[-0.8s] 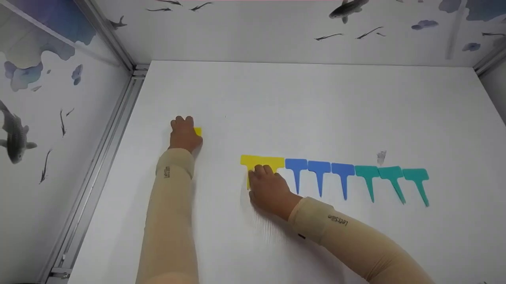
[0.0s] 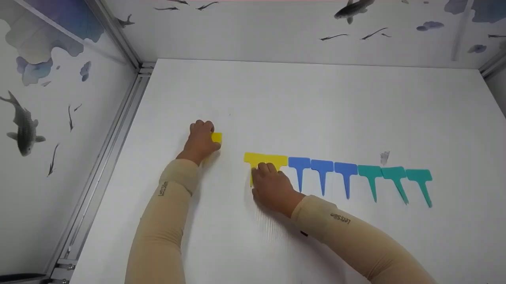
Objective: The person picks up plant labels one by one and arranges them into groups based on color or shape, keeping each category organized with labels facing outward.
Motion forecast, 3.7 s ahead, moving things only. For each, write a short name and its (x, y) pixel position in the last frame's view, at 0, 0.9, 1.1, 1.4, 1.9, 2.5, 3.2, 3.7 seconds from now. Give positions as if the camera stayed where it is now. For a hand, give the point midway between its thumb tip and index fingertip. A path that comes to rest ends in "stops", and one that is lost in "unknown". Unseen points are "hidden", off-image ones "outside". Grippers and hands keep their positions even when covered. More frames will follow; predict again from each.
yellow T-shaped plant label: (212, 141) (221, 154) (224, 155) (227, 156) (230, 158) stops
left hand: (220, 139) (230, 151) (232, 153) (236, 154) (239, 156) stops

